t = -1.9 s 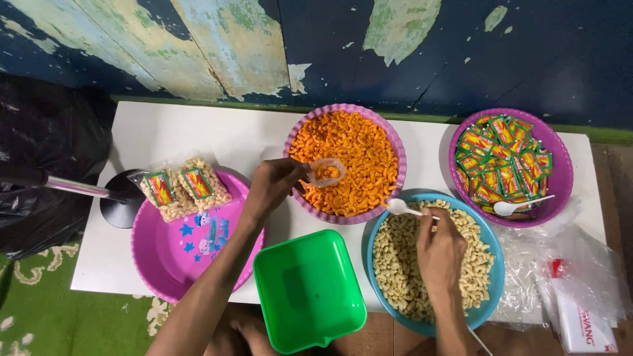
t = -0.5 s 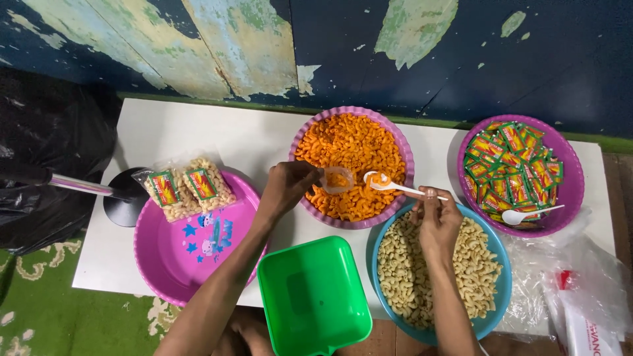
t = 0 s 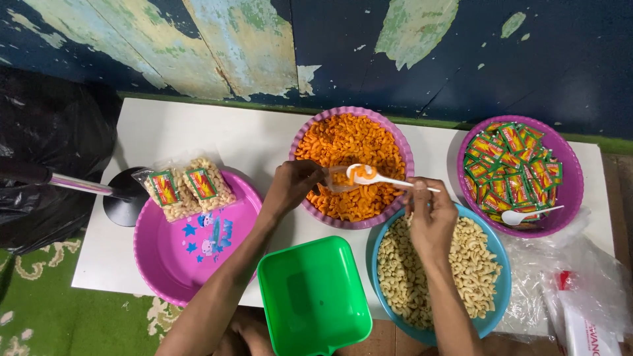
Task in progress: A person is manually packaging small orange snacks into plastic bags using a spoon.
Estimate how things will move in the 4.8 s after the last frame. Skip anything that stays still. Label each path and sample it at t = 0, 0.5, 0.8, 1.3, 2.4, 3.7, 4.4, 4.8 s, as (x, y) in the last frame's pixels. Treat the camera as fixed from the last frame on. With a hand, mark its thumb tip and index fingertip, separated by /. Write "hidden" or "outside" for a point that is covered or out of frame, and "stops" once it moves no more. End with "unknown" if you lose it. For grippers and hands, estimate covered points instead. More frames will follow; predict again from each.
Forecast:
small clear plastic bag with orange snacks: (339, 179) (336, 181) (337, 180) (332, 181) (397, 335) outside outside outside
white plastic spoon: (384, 180) (356, 187) (369, 186) (401, 194) (393, 201) stops
left hand: (322, 171)/(327, 176) (323, 171)/(328, 176) (323, 167)/(327, 176) (315, 168)/(320, 178) (361, 321)/(367, 322) outside outside outside
right hand: (420, 186)/(408, 185) (373, 210)/(361, 202) (392, 207)/(384, 199) (422, 200)/(417, 201) (454, 336)/(431, 325) outside outside outside

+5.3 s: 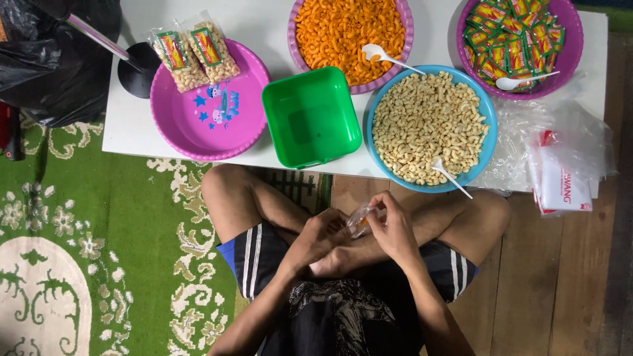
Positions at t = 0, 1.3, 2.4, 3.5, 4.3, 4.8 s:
small clear plastic bag with orange snacks: (360, 222) (353, 222) (371, 201) (387, 183) (381, 175) (379, 179)
left hand: (354, 233)/(351, 227) (347, 225)/(344, 220) (371, 235)/(364, 180) (377, 204)/(362, 146) (373, 173)/(366, 175) (363, 176)/(368, 173)
right hand: (370, 210)/(370, 208) (365, 215)/(360, 208) (394, 194)/(381, 187) (418, 170)/(406, 170) (409, 172)/(419, 156) (360, 195)/(367, 166)

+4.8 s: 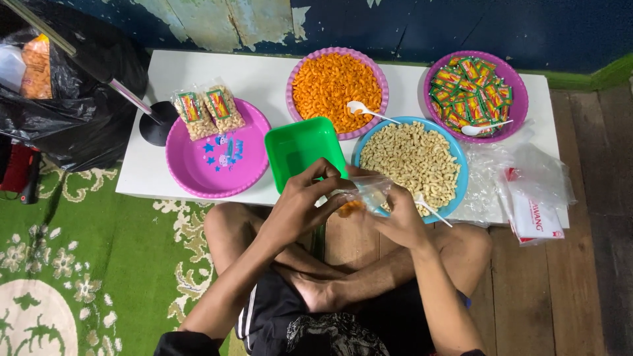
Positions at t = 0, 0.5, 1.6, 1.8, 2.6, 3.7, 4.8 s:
small clear plastic bag with orange snacks: (360, 197) (357, 194) (351, 205) (350, 206) (347, 207) (346, 206) (356, 207)
left hand: (346, 194)/(350, 191) (327, 171)/(319, 143) (338, 216)/(336, 212) (336, 216)/(334, 211) (317, 206)/(327, 197) (353, 223)/(343, 215) (344, 224)/(342, 221)
right hand: (345, 212)/(350, 188) (361, 198)/(359, 194) (405, 174)/(399, 162) (386, 192)/(381, 185) (380, 193)/(383, 197) (362, 230)/(358, 212) (359, 222)/(359, 214)

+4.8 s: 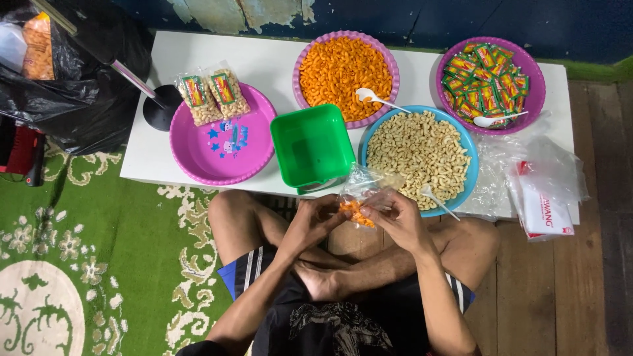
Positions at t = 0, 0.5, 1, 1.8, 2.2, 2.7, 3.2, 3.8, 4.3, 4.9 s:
small clear plastic bag with orange snacks: (363, 196) (360, 193) (354, 198) (347, 191) (356, 189) (367, 221) (361, 222) (366, 215) (367, 228) (356, 222)
left hand: (351, 213)/(349, 210) (354, 213)/(349, 208) (359, 205)/(354, 210) (359, 210)/(347, 204) (357, 210)/(345, 201) (348, 220)/(340, 216) (342, 225)/(343, 215) (348, 235)/(334, 188) (363, 217)/(356, 231) (344, 219)/(331, 231)
right hand: (366, 211)/(366, 203) (358, 222)/(361, 198) (363, 216)/(364, 197) (362, 213)/(363, 201) (363, 211)/(363, 198) (404, 209)/(389, 204) (378, 225)/(375, 225) (382, 216)/(378, 216) (378, 221)/(382, 222) (376, 221)/(383, 226)

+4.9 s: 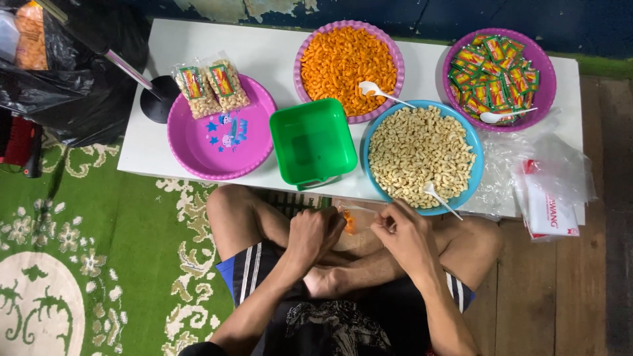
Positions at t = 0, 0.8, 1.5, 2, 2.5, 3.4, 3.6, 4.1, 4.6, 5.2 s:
small clear plastic bag with orange snacks: (356, 219) (357, 215) (341, 215) (346, 215) (366, 207) (363, 230) (363, 225) (357, 217) stops
left hand: (344, 216)/(330, 227) (339, 208)/(335, 213) (326, 203)/(324, 208) (328, 206)/(321, 209) (338, 225)/(330, 195) (365, 253)/(369, 233) (361, 237)/(358, 230) (347, 226)/(341, 223) (347, 224)/(340, 220) (343, 224)/(343, 211)
right hand: (376, 219)/(383, 224) (377, 217)/(369, 213) (357, 241)/(353, 232) (365, 228)/(367, 227) (380, 218)/(374, 216) (400, 234)/(383, 230) (403, 226)/(391, 223) (383, 240)/(383, 214) (365, 223)/(365, 221) (360, 228)/(363, 224)

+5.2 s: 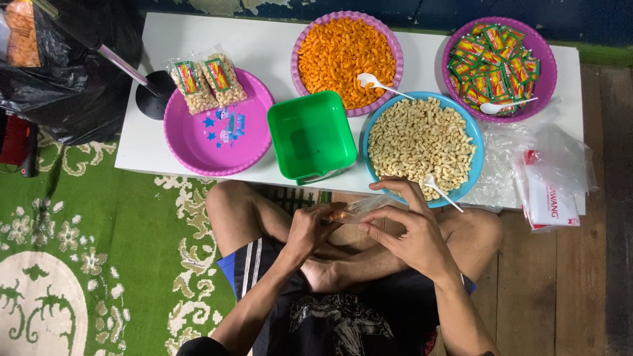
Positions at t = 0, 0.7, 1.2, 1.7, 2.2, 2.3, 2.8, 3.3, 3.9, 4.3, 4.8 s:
small clear plastic bag with orange snacks: (358, 211) (357, 222) (356, 226) (356, 230) (342, 194) (331, 179) (291, 82) (292, 42) (303, 58) (308, 67) (310, 73)
white plastic spoon: (382, 86) (382, 86) (382, 86) (382, 86) (382, 86) (382, 86) (382, 86) (382, 86) (376, 66) (398, 64) (381, 76)
left hand: (344, 221)/(344, 208) (346, 228)/(344, 211) (345, 228)/(344, 213) (344, 228)/(343, 215) (355, 226)/(344, 211) (347, 220)/(342, 195) (302, 122)/(293, 98) (294, 68)/(287, 52) (307, 79)/(301, 65) (308, 85)/(304, 73) (307, 91)/(304, 79)
right hand: (361, 226)/(365, 221) (390, 224)/(386, 219) (394, 229)/(384, 220) (396, 236)/(399, 194) (392, 202)/(405, 165) (393, 193)/(407, 160) (405, 119)/(406, 107) (394, 97)/(403, 98) (385, 70)/(386, 64) (413, 66)/(404, 67) (396, 72)/(389, 77)

